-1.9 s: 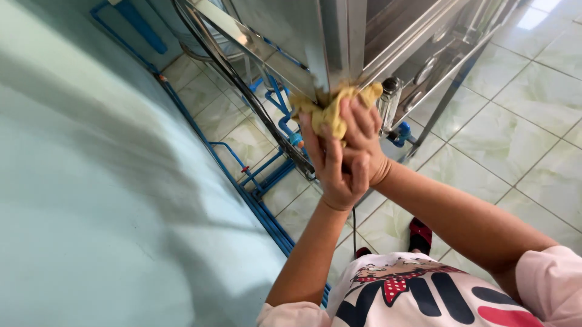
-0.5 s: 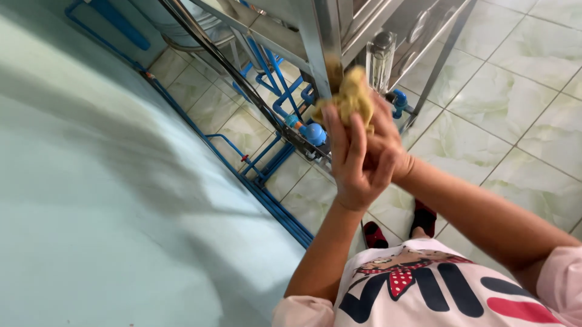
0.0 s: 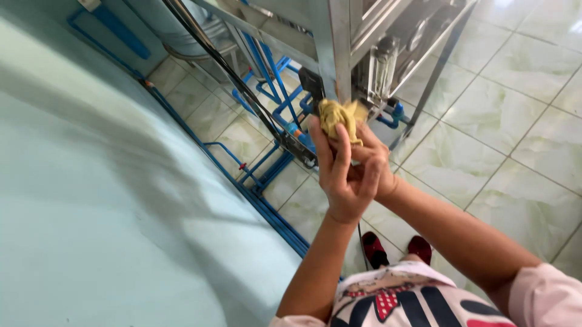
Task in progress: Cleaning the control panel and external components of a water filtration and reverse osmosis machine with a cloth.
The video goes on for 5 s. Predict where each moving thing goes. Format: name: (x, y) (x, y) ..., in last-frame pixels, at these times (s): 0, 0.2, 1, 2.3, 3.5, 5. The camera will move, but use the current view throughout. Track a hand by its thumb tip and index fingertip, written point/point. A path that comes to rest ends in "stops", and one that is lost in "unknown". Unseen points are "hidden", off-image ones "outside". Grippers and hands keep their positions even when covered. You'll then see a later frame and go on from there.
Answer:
yellow cleaning cloth: (341, 118) (349, 93) (366, 124) (427, 52) (477, 5) (469, 2)
left hand: (378, 160)/(341, 125) (393, 153)/(353, 113) (388, 159)/(363, 136) (464, 91)/(436, 54) (500, 46)/(485, 4) (493, 38)/outside
right hand: (336, 141)/(337, 126) (335, 131)/(334, 115) (362, 153)/(358, 135) (421, 75)/(415, 67) (464, 34)/(460, 27) (464, 14)/(459, 7)

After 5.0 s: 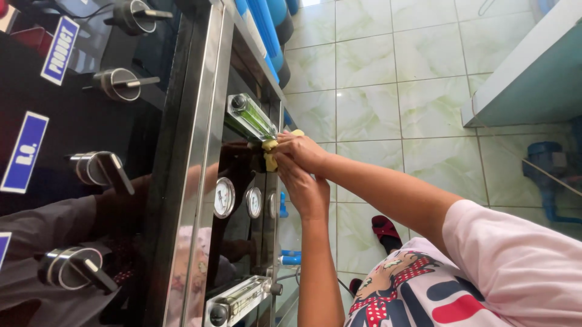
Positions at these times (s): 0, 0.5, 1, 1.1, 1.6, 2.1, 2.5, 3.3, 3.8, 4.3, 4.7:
yellow cleaning cloth: (276, 150) (277, 235) (275, 249) (274, 244) (304, 154) outside (250, 16) outside outside outside outside
left hand: (317, 165)/(276, 154) (328, 263)/(279, 256) (337, 272)/(290, 265) (333, 261)/(287, 254) (314, 173)/(297, 165) outside (304, 26)/(273, 16) outside outside outside outside
right hand: (280, 157)/(271, 153) (285, 248)/(273, 245) (291, 253)/(279, 249) (290, 247)/(275, 242) (308, 144)/(292, 136) outside (248, 12)/outside outside outside outside outside

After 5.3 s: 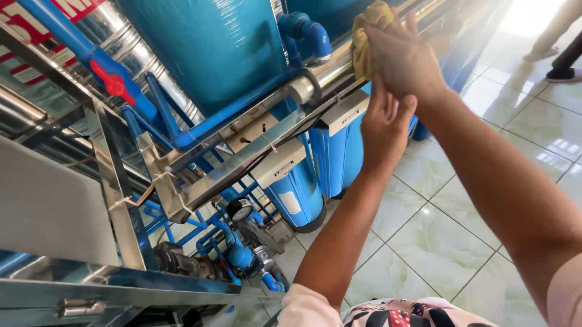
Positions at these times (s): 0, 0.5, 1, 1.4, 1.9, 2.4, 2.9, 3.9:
yellow cleaning cloth: (369, 38) (382, 27) (377, 22) outside outside outside (415, 16) (363, 93)
left hand: (415, 98)/(381, 64) (446, 60)/(406, 36) (458, 56)/(402, 37) outside (503, 45)/(460, 26) (512, 18)/outside (459, 94)/(420, 72) (410, 135)/(378, 121)
right hand: (379, 56)/(367, 30) (401, 38)/(383, 19) (378, 22)/(362, 18) outside outside (451, 11)/(441, 1) (416, 44)/(405, 32) (374, 114)/(367, 104)

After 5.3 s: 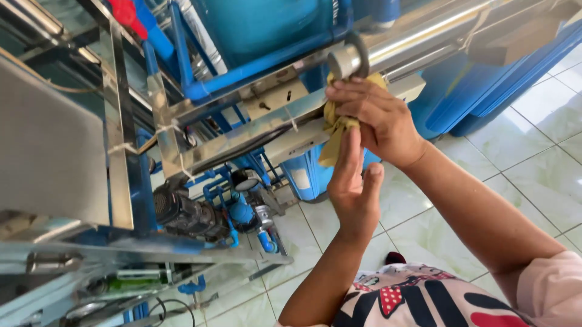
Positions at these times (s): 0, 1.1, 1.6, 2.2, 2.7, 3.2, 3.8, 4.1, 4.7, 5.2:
yellow cleaning cloth: (341, 123) (382, 116) (401, 101) (434, 236) (410, 292) (250, 250) (228, 141) (270, 144) (241, 139) (252, 165)
left hand: (377, 165)/(354, 133) (376, 179)/(363, 147) (410, 160)/(400, 130) (427, 208)/(427, 193) (415, 283)/(415, 252) (242, 274)/(250, 267) (190, 224)/(218, 191) (193, 208)/(219, 164) (194, 228)/(223, 189) (197, 218)/(225, 181)
right hand: (345, 116)/(340, 111) (377, 123)/(386, 102) (404, 111)/(400, 94) (439, 209)/(430, 201) (432, 262)/(429, 261) (252, 211)/(261, 213) (187, 146)/(188, 138) (229, 114)/(244, 121) (195, 147)/(197, 136) (196, 173)/(200, 159)

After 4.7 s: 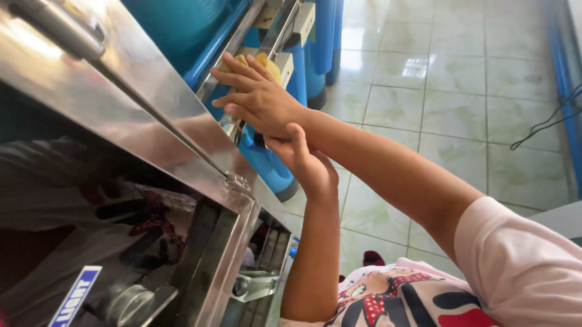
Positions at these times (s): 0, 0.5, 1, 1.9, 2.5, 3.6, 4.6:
yellow cleaning cloth: (257, 71) (283, 72) (311, 74) (249, 54) (249, 82) (245, 107) (204, 217)
left hand: (289, 127)/(273, 112) (284, 121)/(270, 106) (304, 109)/(299, 110) (288, 115)/(283, 103) (279, 124)/(281, 100) (290, 165)/(279, 135) (299, 310)/(225, 230)
right hand: (227, 107)/(218, 105) (252, 105)/(244, 100) (292, 13)/(279, 2) (243, 75)/(234, 80) (252, 91)/(232, 76) (260, 127)/(242, 117) (243, 193)/(239, 182)

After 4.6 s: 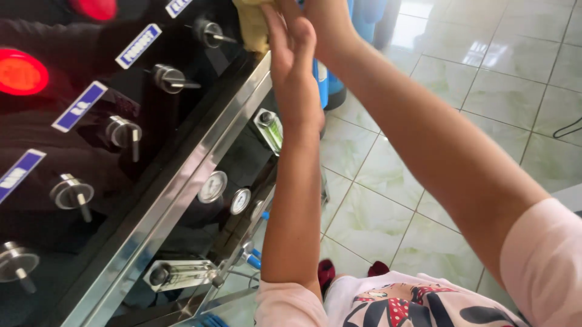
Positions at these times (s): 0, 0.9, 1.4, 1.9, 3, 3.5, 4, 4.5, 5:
yellow cleaning cloth: (256, 22) (246, 44) (211, 115) (179, 129) (181, 166) (108, 223) (139, 208) (146, 194) (148, 193)
left hand: (311, 31)/(273, 5) (274, 111)/(248, 70) (265, 183)/(224, 131) (245, 213)/(208, 164) (212, 234)/(172, 188) (190, 281)/(116, 252) (198, 256)/(136, 224) (206, 241)/(151, 203) (214, 235)/(158, 196)
right hand: (286, 7)/outside (264, 56)/(258, 29) (224, 108)/(222, 107) (187, 162)/(183, 150) (204, 137)/(195, 131) (110, 229)/(115, 220) (134, 197)/(137, 189) (151, 183)/(146, 176) (154, 181)/(146, 180)

